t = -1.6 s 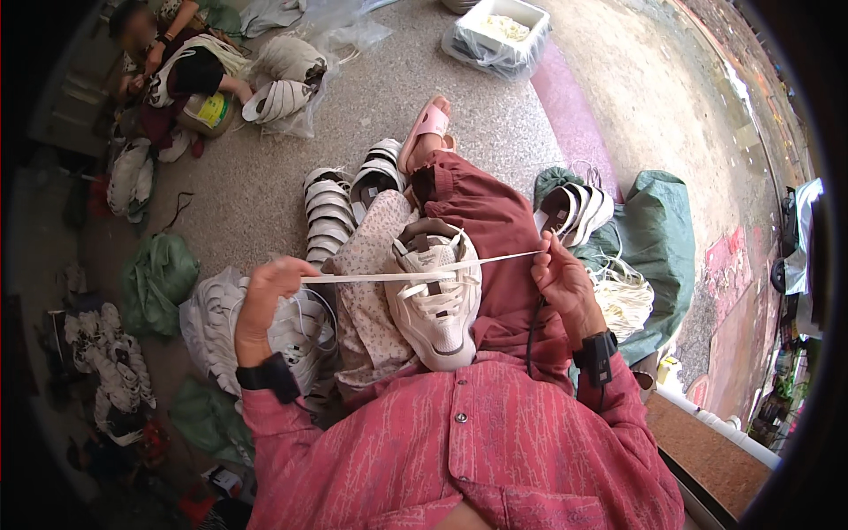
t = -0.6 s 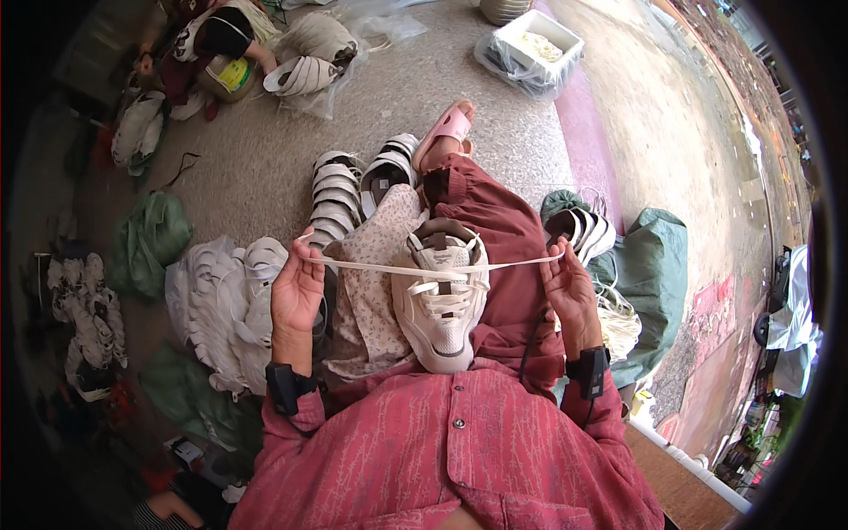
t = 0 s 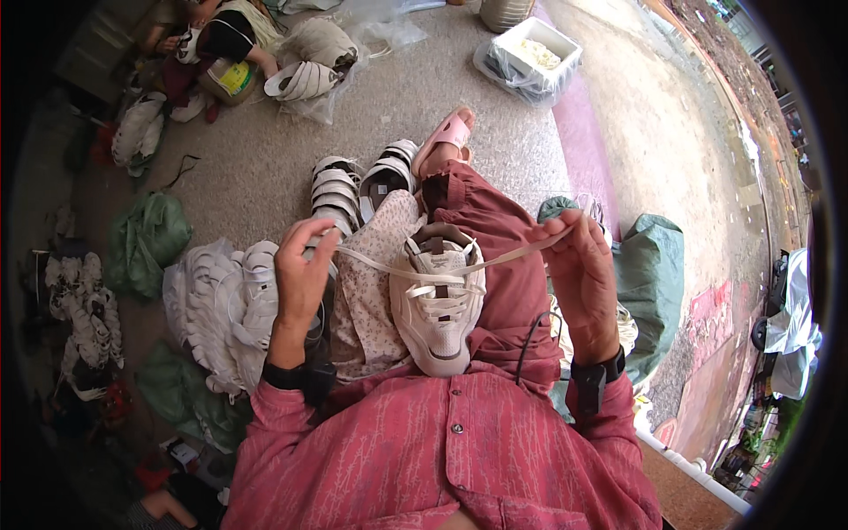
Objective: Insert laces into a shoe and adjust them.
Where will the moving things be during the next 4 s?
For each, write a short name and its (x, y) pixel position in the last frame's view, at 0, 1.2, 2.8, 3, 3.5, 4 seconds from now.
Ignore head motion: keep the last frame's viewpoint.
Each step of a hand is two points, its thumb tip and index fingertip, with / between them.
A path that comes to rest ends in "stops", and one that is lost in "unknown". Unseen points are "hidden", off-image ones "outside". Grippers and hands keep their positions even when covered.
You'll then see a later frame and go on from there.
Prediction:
left hand: (336, 233)/(337, 227) (265, 237)/(276, 261) (404, 279)/(404, 290) (405, 278)/(403, 287) (416, 276)/(408, 283) (423, 289)/(420, 268)
right hand: (589, 222)/(566, 206) (611, 215)/(593, 205) (480, 262)/(480, 253) (455, 261)/(451, 252) (435, 270)/(429, 262) (459, 242)/(459, 236)

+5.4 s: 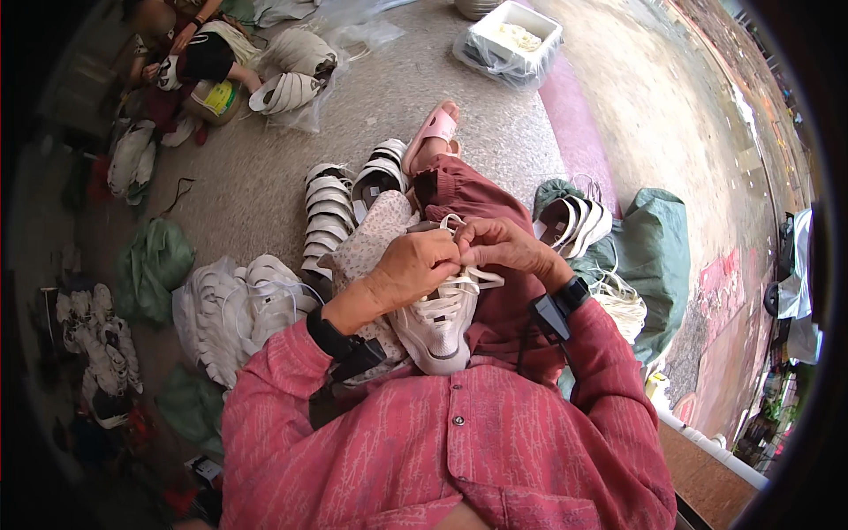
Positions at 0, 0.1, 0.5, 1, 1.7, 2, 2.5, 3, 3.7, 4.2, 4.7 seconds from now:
flat white shoelace: (449, 281) (445, 281) (431, 272) (431, 276) (446, 277) (443, 287) (447, 287) (442, 283) stops
left hand: (456, 266)/(454, 263) (441, 254)/(437, 253) (373, 219)/(367, 201) (428, 301)/(417, 269) (449, 288)/(440, 278) (449, 260)/(453, 251) (451, 267)/(457, 257) (451, 242)/(445, 239) (424, 271)/(426, 273) (409, 311)/(402, 288) (417, 303)/(410, 292)
right hand: (466, 261)/(466, 257) (461, 245)/(464, 255) (458, 232)/(461, 251) (465, 286)/(462, 269) (482, 263)/(474, 253) (475, 277)/(469, 268) (475, 278)/(483, 265) (477, 275)/(480, 267) (467, 280)/(472, 272) (483, 275)/(473, 248) (457, 284)/(446, 268)

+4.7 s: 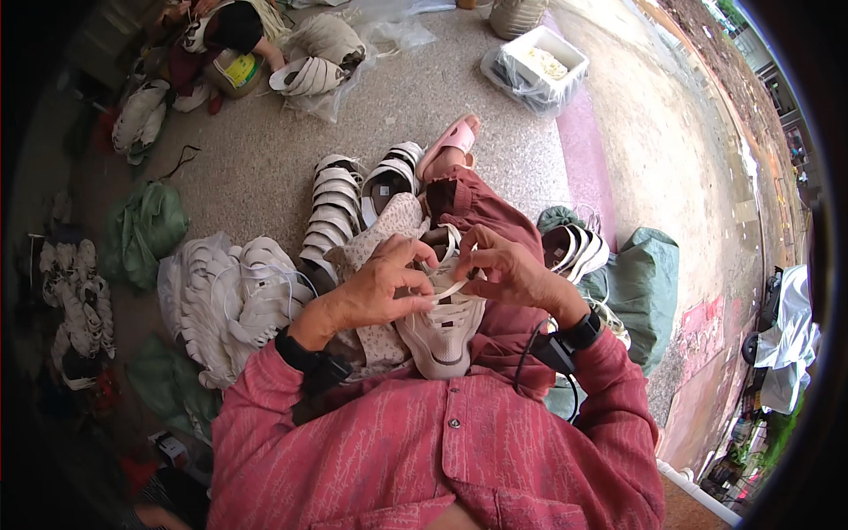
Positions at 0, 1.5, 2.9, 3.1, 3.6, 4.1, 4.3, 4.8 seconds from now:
flat white shoelace: (448, 289) (446, 284) (466, 310) (461, 306) (451, 319) (468, 309) stops
left hand: (427, 308)/(421, 296) (415, 320)/(407, 307) (399, 303)/(395, 294) (396, 307)/(392, 297) (396, 296)/(391, 294) (369, 237)/(378, 238) (400, 245)/(398, 249) (418, 255)/(424, 238)
right hand: (467, 294)/(459, 277) (485, 306)/(471, 289) (434, 310)/(449, 286) (436, 307)/(448, 283) (438, 304)/(461, 284) (490, 250)/(479, 248) (458, 244)/(446, 236) (455, 254)/(445, 241)

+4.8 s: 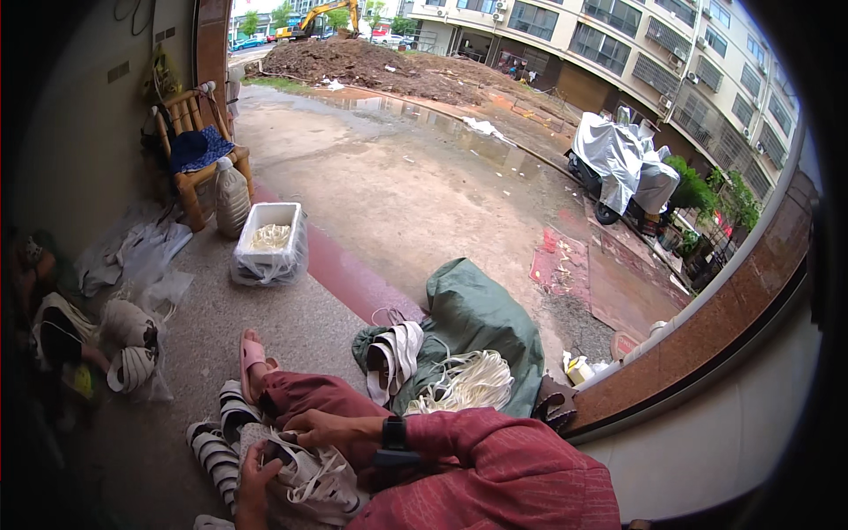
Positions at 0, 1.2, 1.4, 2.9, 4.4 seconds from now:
laced white sneaker upper: (315, 480) (353, 439) (329, 467) (328, 481) (328, 478)
stack of laced white shoe uppers: hidden (171, 468) (233, 468) hidden (275, 463)
left hand: (277, 459)/(274, 445) (152, 477)/(164, 445) (215, 498)/(208, 449) (275, 444)/(276, 431) (223, 449)/(232, 436)
right hand: (297, 440)/(287, 436) (368, 380)/(339, 384) (308, 427)/(296, 424) (296, 429)/(285, 427) (317, 397)/(308, 412)

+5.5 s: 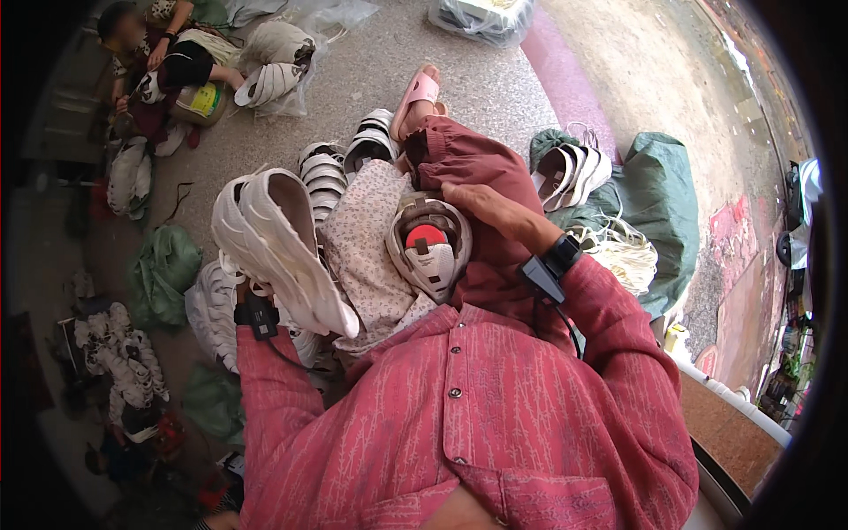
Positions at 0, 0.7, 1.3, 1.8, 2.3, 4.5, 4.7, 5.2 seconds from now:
laced white sneaker upper: (282, 249) (309, 243) hidden hidden hidden hidden hidden hidden
stack of laced white shoe uppers: (276, 249) (300, 247) (414, 269) (396, 277) hidden hidden hidden hidden
stack of unlaced white shoe uppers: (429, 246) (483, 185) (449, 225) (423, 241) (417, 263) (440, 229) (408, 237) (423, 246)
flat white shoelace: hidden hidden hidden hidden hidden hidden (561, 245) (590, 249)
left hand: (309, 197)/(322, 173) (273, 217)/(278, 191) (423, 192)/(430, 179) (343, 184)/(358, 176) (377, 225)/(391, 197) (428, 217)/(387, 173) (399, 225)/(359, 187) (399, 233)/(373, 177)
right hand: (450, 190)/(438, 197) (556, 154)/(543, 145) (494, 170)/(470, 163) (430, 177)/(430, 171) (423, 214)/(408, 177) (566, 245)/(574, 240) (552, 245)/(555, 250) (593, 233)/(587, 238)

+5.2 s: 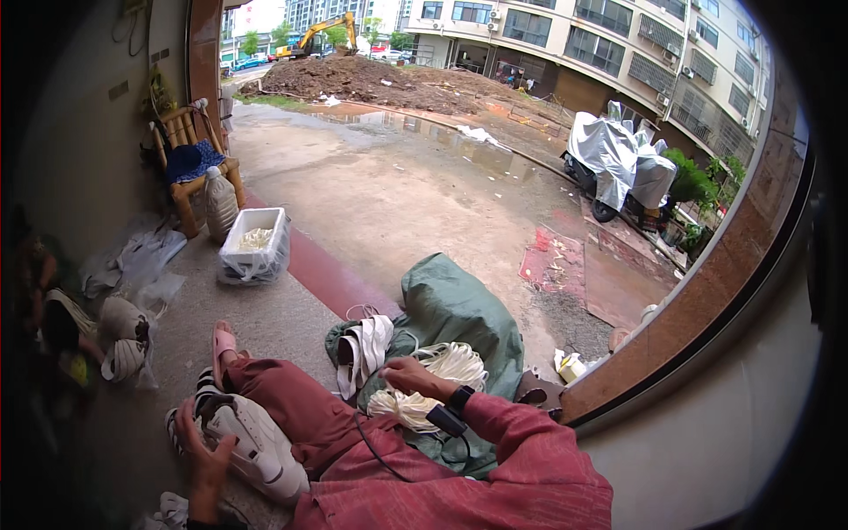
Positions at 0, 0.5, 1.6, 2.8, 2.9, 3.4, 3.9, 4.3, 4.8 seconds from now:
flat white shoelace: (391, 384) (306, 387) (318, 367) (301, 447) (280, 454) (270, 464) (281, 467) (276, 463) (267, 452)
left hand: (227, 440)/(190, 402) (278, 437)/(288, 434) (103, 453)/(112, 464) (120, 464)/(118, 451) (140, 442)/(146, 431) (213, 420)/(210, 408) (246, 431)/(220, 402) (235, 426)/(217, 402) (256, 454)/(251, 445)
right hand: (382, 372)/(383, 379) (340, 307)/(338, 333) (528, 252)/(529, 257) (443, 244)/(435, 233) (364, 317)/(358, 316) (255, 391)/(258, 392) (226, 383)/(225, 389) (233, 379)/(233, 381) (273, 440)/(267, 436)

